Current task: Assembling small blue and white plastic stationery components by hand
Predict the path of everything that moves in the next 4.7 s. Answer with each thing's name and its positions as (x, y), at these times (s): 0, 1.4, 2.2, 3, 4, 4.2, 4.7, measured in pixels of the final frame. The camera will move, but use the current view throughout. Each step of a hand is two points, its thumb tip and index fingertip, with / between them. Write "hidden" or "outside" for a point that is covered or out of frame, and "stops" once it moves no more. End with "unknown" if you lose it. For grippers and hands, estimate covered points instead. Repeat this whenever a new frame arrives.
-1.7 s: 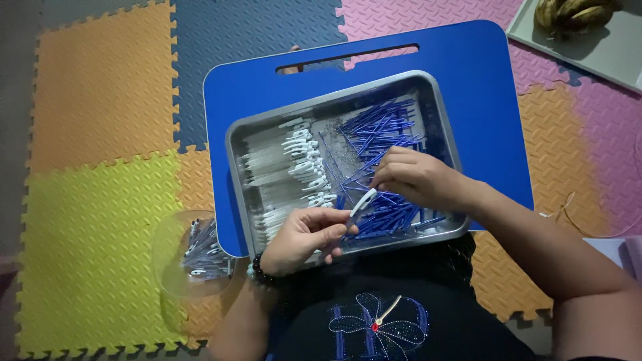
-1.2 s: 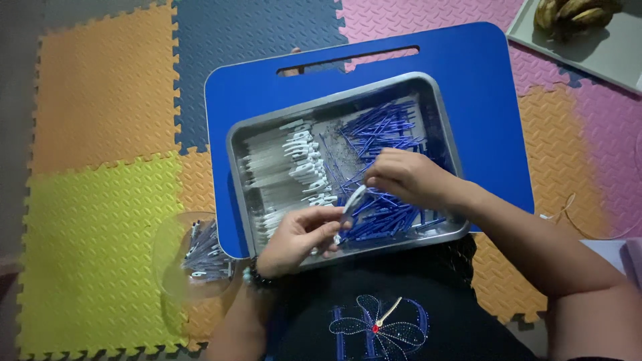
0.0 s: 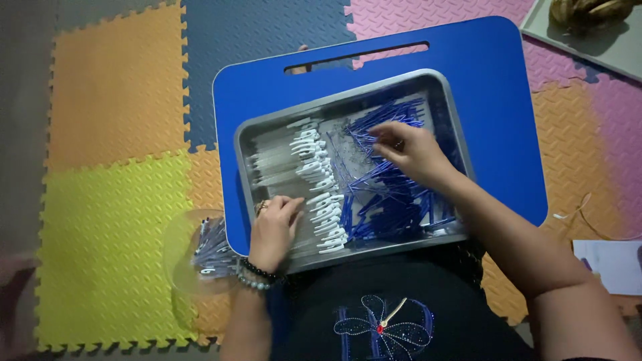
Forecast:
clear pen barrel with white clip: hidden (323, 191) (333, 188) (339, 193) (326, 200) (328, 198) (344, 200)
thin blue ink refill: hidden (392, 134) (403, 138) (374, 166) hidden hidden hidden
left hand: (300, 214)/(302, 202) (327, 206)/(323, 187) (333, 205)/(330, 189) (336, 208)/(336, 192) (325, 208)/(324, 191) (326, 208)/(325, 191) (344, 218)/(342, 198)
right hand: (375, 151)/(371, 132) (396, 126)/(392, 125) (417, 129)/(414, 129) (411, 152)/(403, 155) (374, 203)/(378, 202) (373, 204)/(376, 204) (383, 191)/(376, 175)

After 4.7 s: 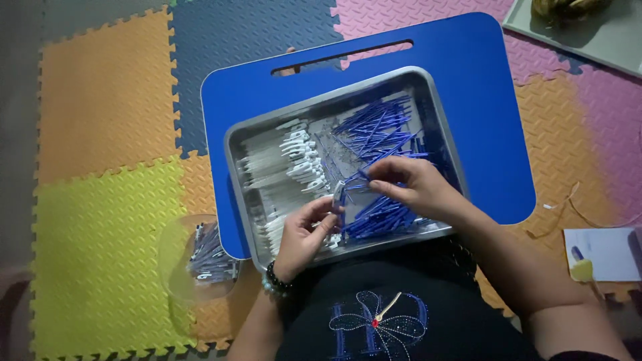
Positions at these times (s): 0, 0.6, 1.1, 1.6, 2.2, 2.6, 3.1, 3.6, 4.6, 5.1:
clear pen barrel with white clip: (336, 200) (336, 199) (343, 202) (344, 203) (346, 206) (238, 204) hidden hidden hidden hidden
clear pen barrel with white clip: hidden hidden hidden hidden hidden hidden hidden hidden (293, 187) (340, 191)
left hand: (337, 217)/(335, 197) (335, 215)/(335, 197) (340, 220)/(342, 202) (343, 219)/(343, 200) (343, 219)/(344, 203) (236, 214)/(236, 196) (200, 227)/(194, 217) (295, 224)/(297, 211) (295, 204)/(291, 189) (337, 202)/(336, 187)
right hand: (374, 189)/(367, 173) (368, 190)/(359, 179) (367, 176)/(367, 161) (363, 174)/(357, 169) (360, 178)/(355, 177) (353, 182)/(352, 180) (350, 190)/(355, 189) (343, 184)/(343, 188) (340, 182)/(342, 181) (346, 163)/(346, 149)

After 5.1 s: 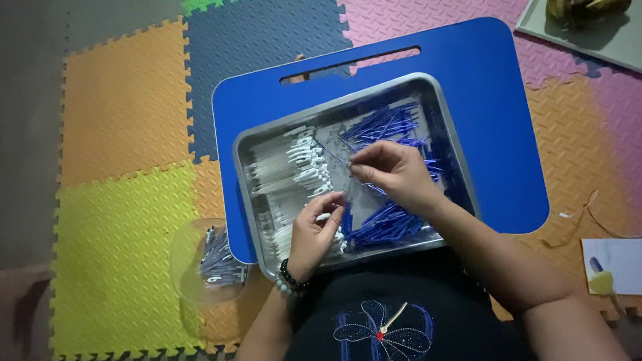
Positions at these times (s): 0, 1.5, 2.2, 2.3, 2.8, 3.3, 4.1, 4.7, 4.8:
clear pen barrel with white clip: (346, 197) (345, 202) (347, 204) (341, 202) (337, 199) (299, 193) (327, 174) (346, 189) (349, 192)
thin blue ink refill: hidden (378, 177) (364, 182) (351, 181) (339, 195) (308, 204) hidden hidden hidden
short blue pen plunger: hidden hidden hidden hidden hidden hidden (366, 155) (354, 177) (356, 179)
left hand: (343, 208)/(342, 193) (340, 219)/(343, 201) (340, 218)/(345, 201) (337, 219)/(341, 201) (337, 214)/(339, 193) (303, 199)/(276, 169) (337, 189)/(324, 159) (353, 201)/(350, 170) (354, 206)/(354, 173)
right hand: (351, 169)/(350, 155) (401, 175)/(396, 172) (379, 156)/(368, 165) (363, 156)/(351, 167) (352, 162)/(338, 167) (349, 223)/(346, 220) (373, 168)/(363, 149) (364, 181)/(360, 176) (363, 182)/(359, 179)

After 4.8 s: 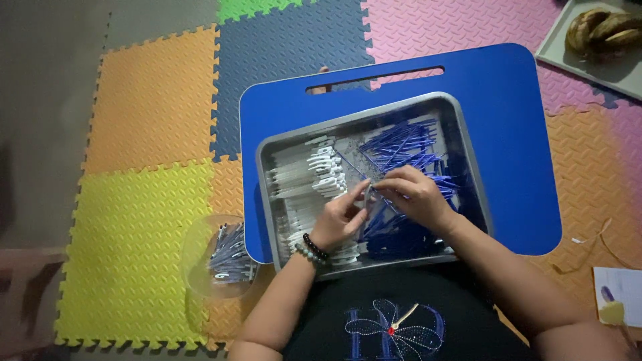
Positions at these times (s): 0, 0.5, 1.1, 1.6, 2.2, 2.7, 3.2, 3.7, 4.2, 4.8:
clear pen barrel with white clip: (365, 198) (367, 197) (373, 199) (363, 196) (369, 192) (368, 195) (195, 208) hidden hidden hidden
short blue pen plunger: (373, 186) (373, 185) (387, 169) (371, 171) hidden hidden hidden hidden hidden hidden
left hand: (369, 212)/(372, 180) (368, 212)/(372, 183) (370, 212)/(376, 188) (365, 204)/(369, 193) (360, 210)/(363, 203) (357, 215)/(362, 207) (215, 222)/(213, 221) (220, 220)/(212, 214) (308, 189)/(309, 179) (352, 216)/(355, 206)
right hand: (380, 190)/(376, 186) (383, 188)/(379, 183) (384, 184)/(383, 154) (376, 169)/(372, 154) (391, 159)/(384, 157) (384, 166)/(377, 169) (363, 189)/(364, 190) (371, 212)/(370, 209) (388, 194)/(385, 189) (370, 185)/(369, 171)

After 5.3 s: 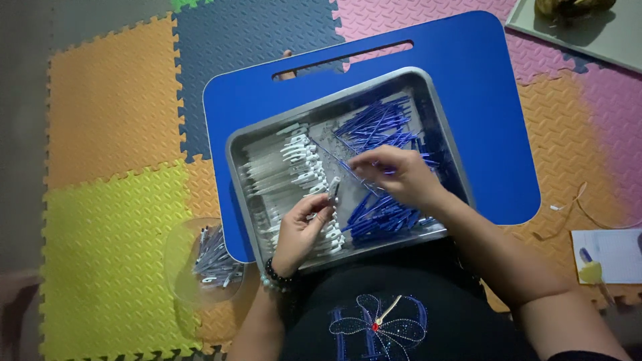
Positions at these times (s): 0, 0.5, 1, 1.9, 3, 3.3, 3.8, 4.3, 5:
clear pen barrel with white clip: (332, 195) (323, 194) (331, 195) (336, 207) (342, 197) (340, 194) (336, 193) (331, 195) (338, 195)
thin blue ink refill: hidden (377, 163) (363, 167) hidden hidden hidden hidden hidden hidden
short blue pen plunger: hidden hidden hidden hidden (348, 156) (344, 148) (358, 152) (347, 168) (353, 173)
left hand: (331, 210)/(332, 197) (322, 210)/(322, 198) (328, 213)/(328, 198) (336, 216)/(339, 202) (341, 210)/(341, 197) (342, 194)/(345, 184) (337, 209)/(336, 194) (330, 209)/(330, 193) (334, 213)/(335, 199)
right hand: (358, 173)/(352, 165) (382, 161)/(382, 165) (368, 165)/(367, 161) (352, 187)/(341, 191) (351, 164)/(348, 153) (349, 154)/(342, 144) (363, 164)/(354, 137) (361, 175)/(352, 165) (359, 167)/(352, 155)

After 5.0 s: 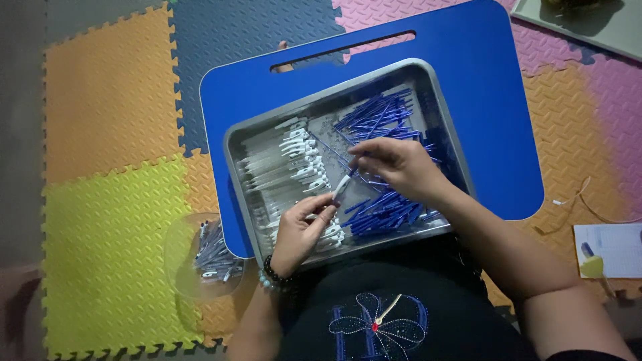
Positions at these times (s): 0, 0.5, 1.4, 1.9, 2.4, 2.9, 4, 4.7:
clear pen barrel with white clip: (338, 192) (337, 193) (342, 195) (343, 195) (346, 201) (348, 202) (170, 228) hidden
left hand: (334, 209)/(334, 195) (333, 210)/(333, 196) (338, 210)/(339, 197) (339, 208)/(340, 195) (342, 218)/(342, 202) (345, 220)/(346, 203) (182, 239)/(173, 234) (281, 193)/(286, 174)
right hand: (360, 163)/(353, 150) (363, 159)/(360, 150) (360, 170)/(357, 172) (361, 172)/(359, 177) (366, 176)/(364, 182) (363, 175)/(371, 188) (352, 207)/(358, 208) (356, 212)/(360, 208)

